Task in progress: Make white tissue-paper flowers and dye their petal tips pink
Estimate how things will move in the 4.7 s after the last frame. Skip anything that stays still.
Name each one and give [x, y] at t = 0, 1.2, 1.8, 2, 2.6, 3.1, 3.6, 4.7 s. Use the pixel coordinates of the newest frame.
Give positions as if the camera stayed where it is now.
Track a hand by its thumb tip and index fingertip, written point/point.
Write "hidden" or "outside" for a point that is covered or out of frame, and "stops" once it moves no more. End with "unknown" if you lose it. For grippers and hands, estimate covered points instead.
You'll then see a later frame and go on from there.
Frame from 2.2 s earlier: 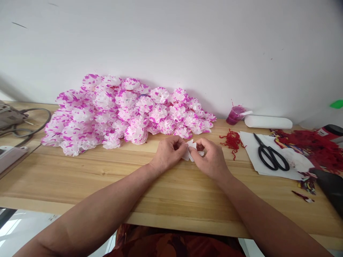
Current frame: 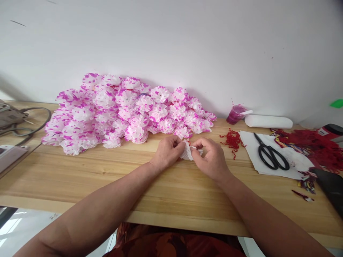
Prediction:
white tissue-paper flower: [188, 151] [191, 143] [191, 143] [189, 146] [188, 146] [187, 143] [188, 144] [190, 148]
left hand: [186, 144]/[182, 148] [185, 134]/[185, 137] [192, 141]/[186, 146] [192, 144]/[187, 146] [193, 145]/[185, 146] [192, 141]/[185, 144] [191, 143]/[185, 145] [190, 145]/[184, 146]
right hand: [194, 150]/[194, 151] [200, 142]/[197, 143] [199, 143]/[197, 145] [195, 148]/[193, 144] [193, 149]/[192, 146] [193, 150]/[192, 139] [201, 146]/[197, 136] [190, 156]/[189, 141]

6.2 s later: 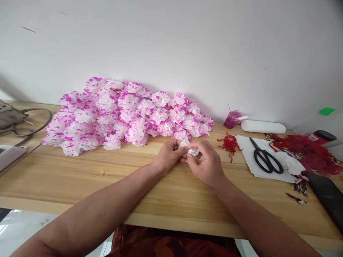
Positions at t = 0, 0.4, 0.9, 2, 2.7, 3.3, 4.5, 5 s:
white tissue-paper flower: [190, 149] [189, 150] [189, 148] [190, 147] [191, 148] [191, 152] [190, 157] [190, 157]
left hand: [193, 146]/[186, 149] [193, 146]/[189, 145] [192, 148]/[188, 145] [191, 144]/[187, 149] [192, 146]/[187, 154] [192, 147]/[191, 155] [189, 145]/[189, 157] [189, 151]/[189, 157]

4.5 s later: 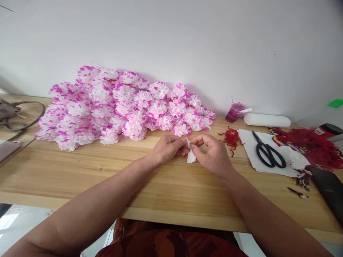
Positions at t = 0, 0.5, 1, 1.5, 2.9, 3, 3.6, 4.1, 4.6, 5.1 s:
left hand: [189, 139]/[189, 151] [189, 146]/[189, 152] [188, 145]/[190, 149] [188, 145]/[190, 150] [190, 148]/[190, 152] [190, 148]/[190, 152] [190, 148]/[189, 152] [190, 146]/[186, 150] [192, 146]/[186, 150] [189, 147]/[186, 149]

